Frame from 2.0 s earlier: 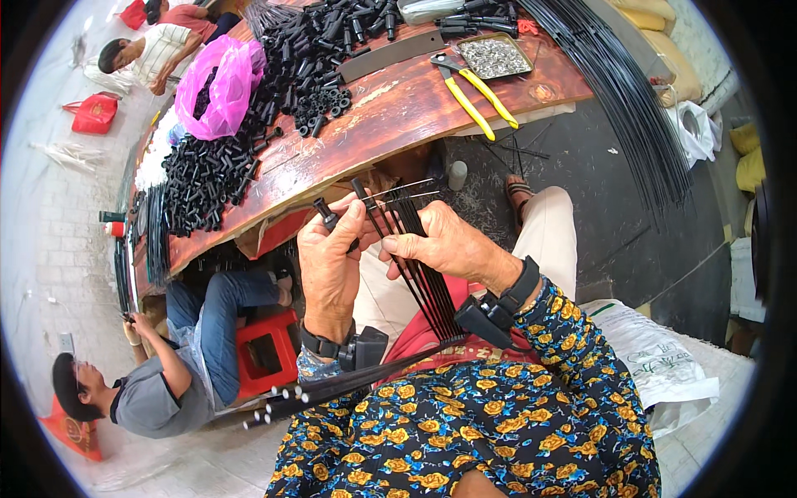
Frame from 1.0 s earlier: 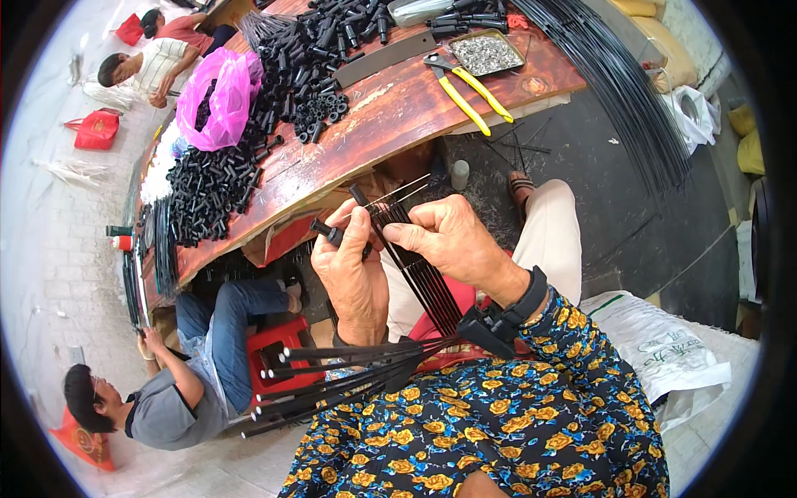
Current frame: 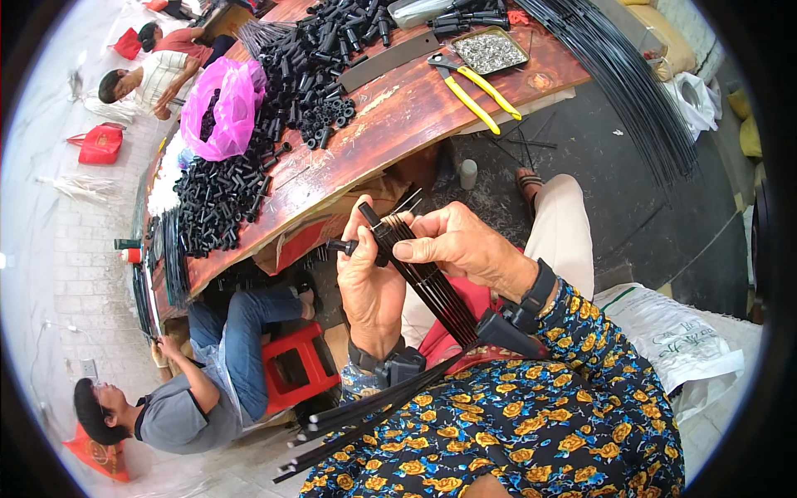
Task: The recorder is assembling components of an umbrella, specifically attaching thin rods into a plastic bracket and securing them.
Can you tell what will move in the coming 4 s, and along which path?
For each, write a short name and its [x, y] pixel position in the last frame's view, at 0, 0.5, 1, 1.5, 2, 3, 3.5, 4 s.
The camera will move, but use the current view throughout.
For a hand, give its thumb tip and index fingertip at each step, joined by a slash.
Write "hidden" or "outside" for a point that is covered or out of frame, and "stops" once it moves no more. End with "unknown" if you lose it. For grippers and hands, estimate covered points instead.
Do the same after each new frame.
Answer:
black plastic umbrella bracket: [352, 248] [347, 248] [356, 245] [364, 238] [331, 230] [361, 180] [369, 181] [371, 180]
left hand: [358, 234]/[361, 199] [357, 232]/[352, 196] [366, 223]/[354, 194] [387, 236]/[376, 193] [330, 224]/[335, 203] [362, 177]/[364, 158] [366, 184]/[372, 150] [372, 189]/[375, 150]
right hand: [398, 249]/[399, 254] [398, 237]/[408, 251] [396, 239]/[387, 205] [403, 243]/[383, 211] [402, 234]/[390, 218] [403, 236]/[390, 224] [403, 234]/[399, 229] [405, 232]/[399, 226]

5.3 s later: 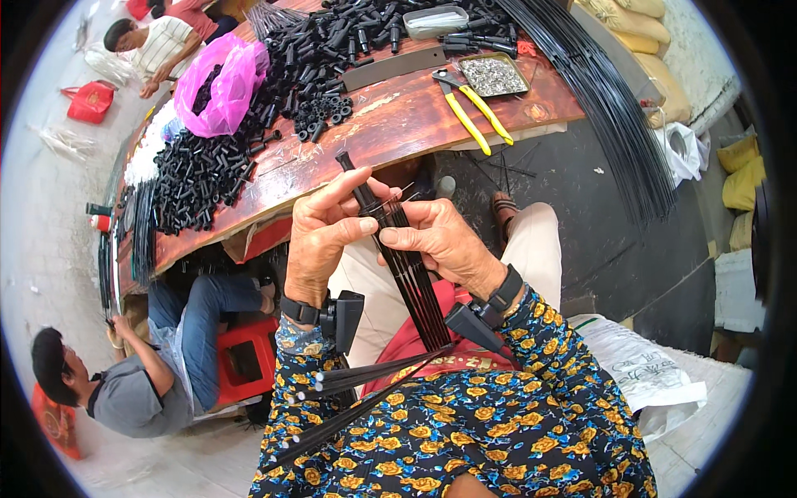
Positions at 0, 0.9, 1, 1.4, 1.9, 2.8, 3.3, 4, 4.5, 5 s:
bundle of black umbrella ribs: [412, 281] [414, 282] [414, 282] [413, 278] [415, 279] [421, 271] [404, 264] [383, 267] [393, 260] [379, 263]
black plastic umbrella bracket: [359, 186] [362, 185] [361, 184] [367, 184] [374, 181] [381, 170] [356, 159] [339, 171] [347, 166] [335, 174]
left hand: [372, 230]/[370, 167] [369, 235]/[362, 171] [368, 237]/[360, 171] [363, 228]/[353, 157] [372, 224]/[360, 155] [339, 222]/[310, 171] [358, 208]/[341, 191] [354, 192]/[346, 182] [350, 189]/[353, 186] [336, 196]/[349, 194]
right hand: [388, 233]/[375, 226] [389, 239]/[368, 218] [388, 239]/[368, 220] [391, 232]/[375, 218] [394, 228]/[380, 218] [397, 221]/[380, 198] [376, 211]/[363, 180] [361, 225]/[354, 181] [381, 214]/[397, 235] [370, 215]/[377, 233]

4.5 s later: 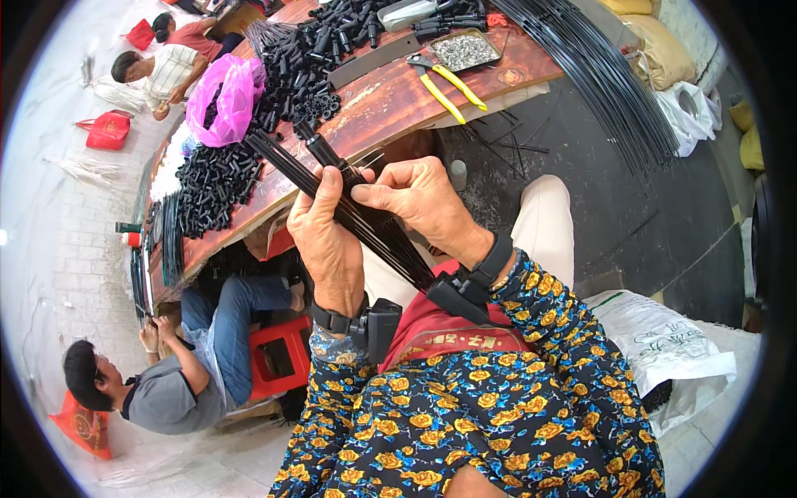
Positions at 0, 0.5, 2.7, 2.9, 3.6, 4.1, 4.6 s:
bundle of black umbrella ribs: [376, 233] [365, 237] [332, 237] [339, 233] [352, 244] [344, 237] [346, 233]
black plastic umbrella bracket: [324, 152] [316, 160] [285, 185] [292, 181] [305, 195] [300, 187] [308, 183]
left hand: [328, 172]/[333, 169] [318, 179]/[332, 177] [276, 202]/[310, 181] [281, 201]/[315, 180] [291, 212]/[346, 194] [293, 212]/[333, 180] [299, 204]/[338, 176]
right hand: [359, 191]/[380, 209] [350, 193]/[362, 210] [318, 220]/[334, 224] [322, 211]/[339, 219] [344, 237]/[333, 216] [336, 212]/[345, 194] [347, 199]/[351, 212]

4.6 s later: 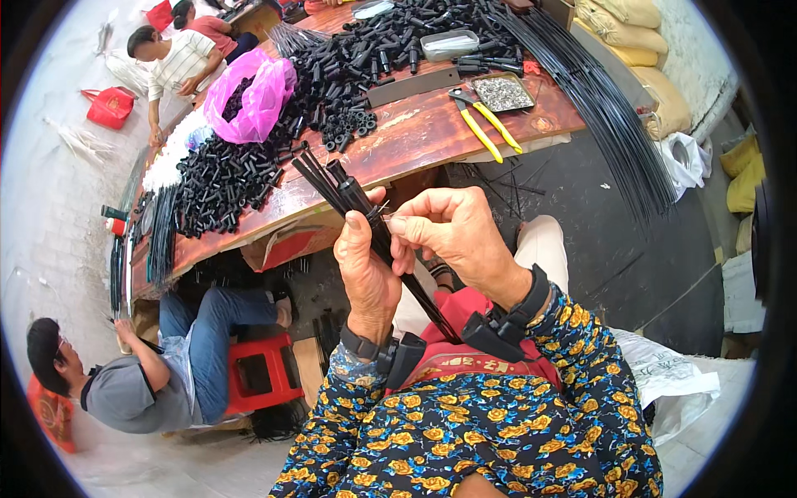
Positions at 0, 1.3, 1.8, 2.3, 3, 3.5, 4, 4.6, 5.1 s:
bundle of black umbrella ribs: [387, 251] [368, 254] [383, 246] [384, 245] [394, 246] stops
black plastic umbrella bracket: [354, 195] [334, 208] [350, 191] [350, 193] [363, 197] [367, 203] [369, 202] [366, 210] [362, 202]
yellow-handled cutting pliers: [482, 121] [475, 116] [454, 143] [440, 221] [461, 234] [464, 243] [462, 247] [467, 253] [458, 236]
left hand: [340, 216]/[379, 194] [323, 225]/[371, 236] [338, 213]/[385, 224] [320, 206]/[397, 193] [358, 218]/[398, 189] [409, 243]/[414, 199] [419, 247]/[419, 198] [418, 251]/[418, 208] [323, 214]/[422, 213]
right hand: [399, 218]/[397, 231] [482, 155]/[494, 120] [475, 160]/[475, 144] [469, 240]/[447, 191] [490, 269]/[464, 250] [489, 279]/[476, 257] [495, 280]/[482, 269] [489, 308]/[499, 287] [491, 264]/[477, 215]

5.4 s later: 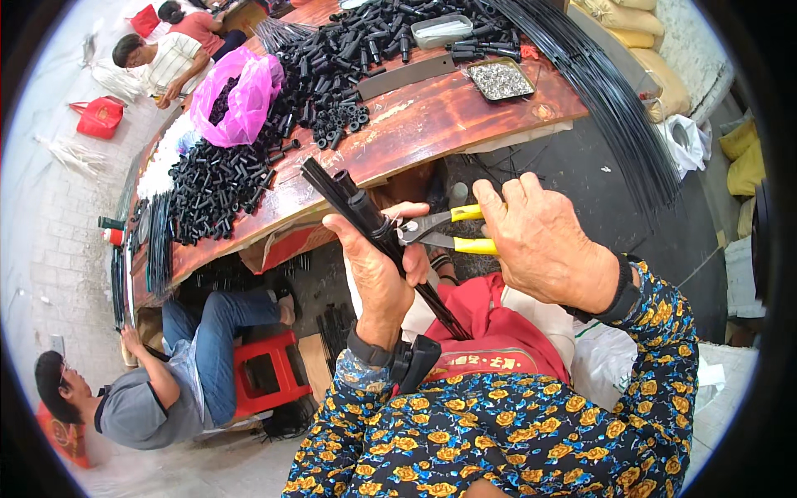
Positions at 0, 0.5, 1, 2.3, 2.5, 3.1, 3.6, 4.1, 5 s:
black plastic umbrella bracket: [361, 204] [358, 207] [357, 203] [344, 204] [344, 204] [364, 207] [372, 213] stops
yellow-handled cutting pliers: [462, 229] [461, 231] [454, 211] [438, 205] [438, 205] [463, 188] [476, 225] [477, 241] [486, 239]
left hand: [322, 218]/[423, 212] [320, 221]/[422, 213] [320, 213]/[420, 202] [315, 225]/[390, 184] [314, 225]/[394, 188] [360, 252]/[379, 177] [430, 240]/[426, 205] [423, 249]/[427, 213] [420, 257]/[424, 195]
right hand: [497, 245]/[495, 200] [495, 240]/[498, 219] [492, 209]/[491, 193] [467, 214]/[446, 166] [465, 206]/[448, 164] [496, 171]/[467, 142] [526, 254]/[493, 207] [507, 282]/[495, 243] [525, 278]/[504, 245]

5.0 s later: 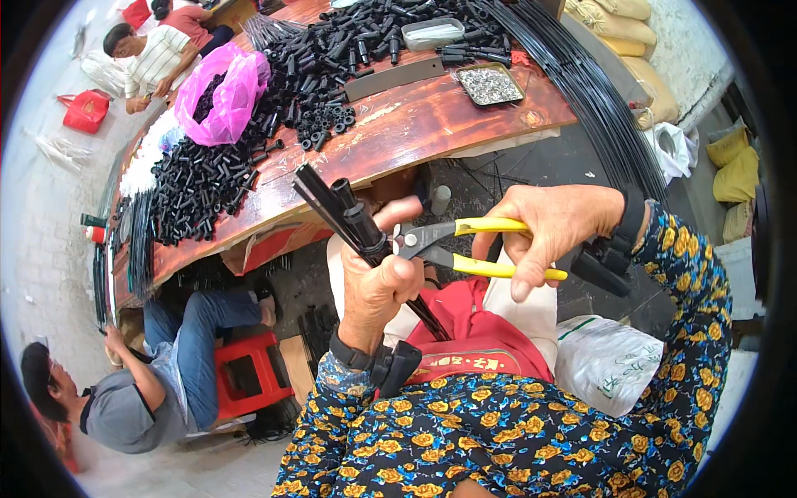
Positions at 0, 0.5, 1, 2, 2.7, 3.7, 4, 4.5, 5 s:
bundle of black umbrella ribs: [376, 254] [384, 260] [379, 258] [377, 253] [363, 249] [369, 249] [372, 256] [366, 267] [367, 265]
black plastic umbrella bracket: [357, 217] [369, 227] [352, 210] [343, 201] [330, 211] [338, 207] stops
yellow-handled cutting pliers: [470, 245] [478, 251] [450, 232] [440, 219] [463, 68] [511, 63] [445, 132] [391, 175] [391, 171]
left hand: [406, 264]/[408, 201] [396, 265]/[421, 210] [312, 227]/[403, 202] [307, 219]/[389, 191] [300, 220]/[373, 194] [305, 222]/[379, 192] [306, 224]/[382, 190] [298, 236]/[374, 205] [299, 234]/[378, 205]
right hand: [509, 284]/[487, 251] [535, 284]/[509, 282] [486, 248]/[459, 206] [453, 221]/[466, 208] [482, 80]/[485, 75] [479, 106]/[476, 92] [414, 202]/[406, 173] [372, 221]/[366, 215] [372, 220]/[365, 206]

